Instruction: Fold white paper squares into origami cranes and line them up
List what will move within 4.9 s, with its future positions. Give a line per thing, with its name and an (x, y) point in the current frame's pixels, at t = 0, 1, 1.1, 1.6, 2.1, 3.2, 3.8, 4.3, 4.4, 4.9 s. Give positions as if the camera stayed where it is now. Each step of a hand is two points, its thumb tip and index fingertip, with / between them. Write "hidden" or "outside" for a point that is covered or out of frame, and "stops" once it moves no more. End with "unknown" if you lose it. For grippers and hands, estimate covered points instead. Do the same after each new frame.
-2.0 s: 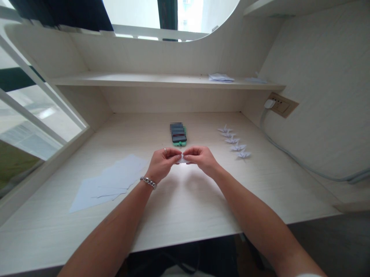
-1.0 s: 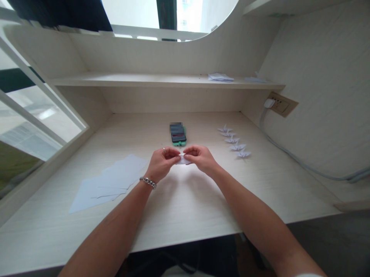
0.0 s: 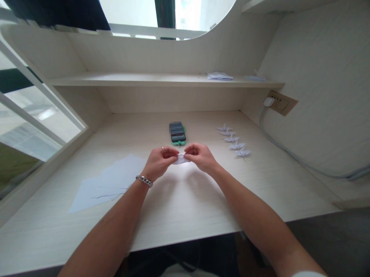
partly folded white paper crane: (181, 159) (182, 161) (182, 161) (181, 160) (181, 161) (182, 159) (183, 151) (183, 156) stops

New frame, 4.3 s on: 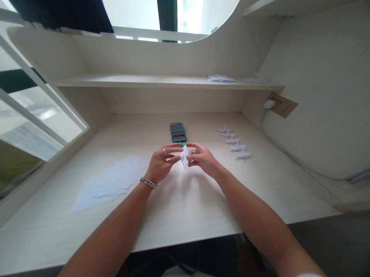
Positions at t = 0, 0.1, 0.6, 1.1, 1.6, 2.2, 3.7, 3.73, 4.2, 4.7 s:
right hand: (186, 157)/(186, 146) (186, 159)/(184, 147) (185, 158)/(183, 147) (186, 157)/(184, 147) (187, 150)/(187, 151) (183, 158)/(183, 157) stops

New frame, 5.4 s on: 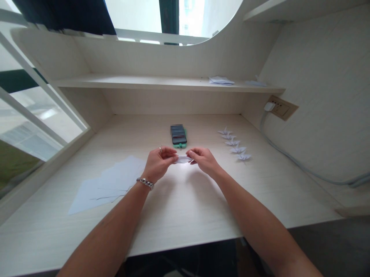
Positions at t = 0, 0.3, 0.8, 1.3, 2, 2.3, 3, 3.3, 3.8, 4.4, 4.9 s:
partly folded white paper crane: (183, 159) (181, 161) (182, 162) (183, 165) (183, 159) (182, 162) (182, 164) (181, 164) (187, 148) (181, 153) (183, 156)
left hand: (181, 158)/(176, 154) (183, 159)/(178, 155) (183, 159)/(181, 156) (182, 161)/(181, 165) (180, 158)/(180, 157) (183, 161)/(182, 163) (179, 159)/(178, 163) (180, 160)/(179, 163) (180, 152)/(178, 152) (183, 156)/(182, 156) (185, 159)/(185, 158)
right hand: (186, 152)/(186, 155) (184, 160)/(183, 162) (184, 159)/(184, 162) (185, 161)/(184, 164) (187, 156)/(185, 159) (185, 161)/(183, 163) (186, 160)/(184, 161) (183, 162)/(183, 166) (188, 149)/(187, 150) (184, 155)/(184, 154) (184, 157)/(183, 157)

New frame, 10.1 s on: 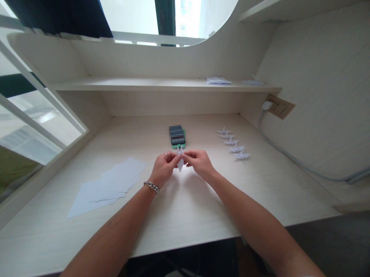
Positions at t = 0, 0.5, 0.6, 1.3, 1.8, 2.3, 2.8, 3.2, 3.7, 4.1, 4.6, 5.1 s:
partly folded white paper crane: (180, 160) (182, 161) (182, 161) (181, 163) (182, 163) (182, 164) (182, 165) stops
left hand: (184, 156)/(180, 160) (186, 157)/(184, 160) (186, 158)/(182, 161) (185, 158)/(180, 162) (186, 159)/(181, 162) (186, 159)/(182, 162) (188, 159)/(182, 165) (187, 160)/(182, 165) (188, 161)/(182, 166) stops

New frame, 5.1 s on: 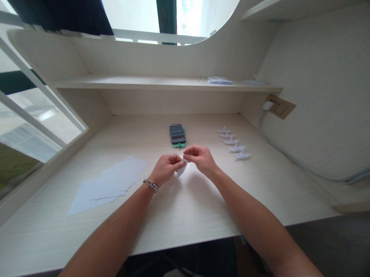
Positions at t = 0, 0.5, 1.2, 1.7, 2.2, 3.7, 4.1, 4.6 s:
partly folded white paper crane: (182, 167) (184, 158) (176, 157) (176, 157) (182, 148) (181, 154) stops
left hand: (187, 163)/(181, 167) (187, 163)/(183, 164) (183, 158)/(177, 155) (176, 148)/(169, 146) (181, 153)/(178, 151) (183, 157)/(179, 154) stops
right hand: (182, 156)/(185, 154) (183, 154)/(185, 150) (178, 160)/(181, 166) (177, 161)/(180, 165) (183, 150)/(182, 154) (183, 156)/(185, 153) stops

